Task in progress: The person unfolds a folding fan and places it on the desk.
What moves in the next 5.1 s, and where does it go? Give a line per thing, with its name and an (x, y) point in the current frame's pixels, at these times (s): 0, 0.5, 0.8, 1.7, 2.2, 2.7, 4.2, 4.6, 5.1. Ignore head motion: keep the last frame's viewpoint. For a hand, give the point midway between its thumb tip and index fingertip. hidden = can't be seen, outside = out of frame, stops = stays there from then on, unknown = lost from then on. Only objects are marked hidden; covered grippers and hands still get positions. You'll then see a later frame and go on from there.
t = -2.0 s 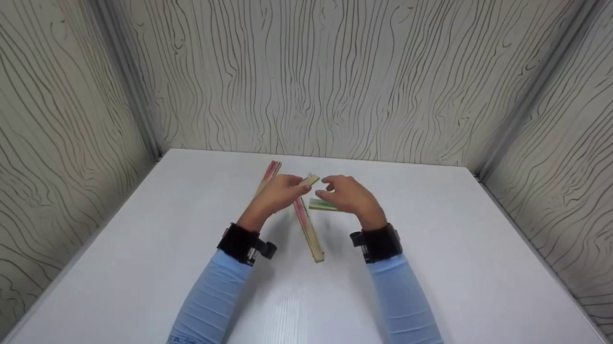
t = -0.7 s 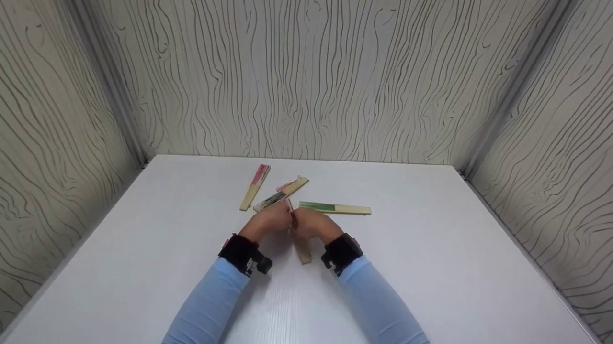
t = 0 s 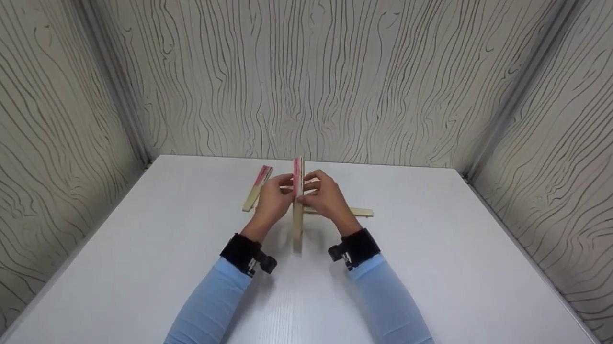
pink and white folding fan: (299, 203) (315, 181) (319, 170) (317, 165) (318, 157) (321, 155) (321, 145) (319, 140) (318, 136)
left hand: (303, 192) (322, 192) (326, 183) (321, 184) (320, 182) (320, 181) (310, 174) (306, 171) (301, 170)
right hand: (309, 199) (323, 188) (327, 179) (325, 183) (332, 182) (336, 179) (346, 171) (349, 170) (352, 170)

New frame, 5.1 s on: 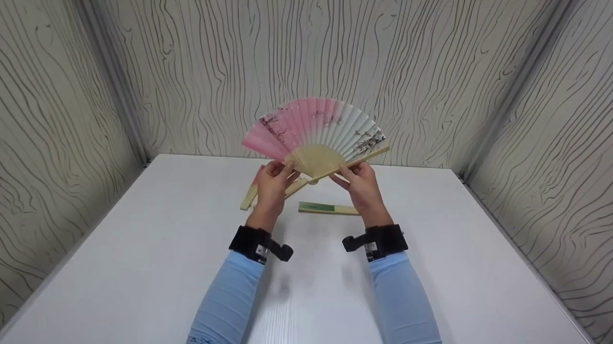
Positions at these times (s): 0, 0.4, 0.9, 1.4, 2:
left hand: (299, 169) (298, 170) (295, 172) (311, 179) unknown

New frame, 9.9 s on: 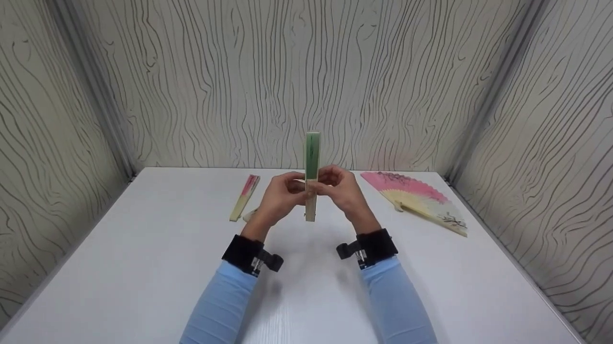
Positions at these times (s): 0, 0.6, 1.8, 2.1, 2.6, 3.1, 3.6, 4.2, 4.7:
green folding fan: (311, 177) (312, 175) (312, 168) (312, 165) (313, 162) (312, 158) (311, 153) (310, 151) (307, 149)
left hand: (320, 194) (321, 192) (314, 192) (312, 190) (309, 186) (305, 183) (301, 180) (299, 180) (294, 181)
right hand: (319, 189) (319, 190) (323, 192) (326, 187) (329, 184) (331, 182) (336, 180) stops

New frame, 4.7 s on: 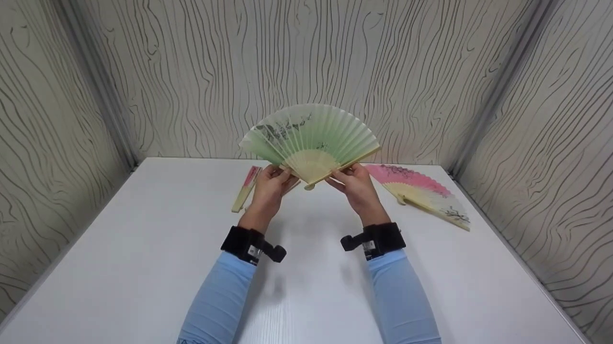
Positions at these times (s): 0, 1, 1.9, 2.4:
green folding fan: (310, 140) (309, 131) (301, 131) hidden

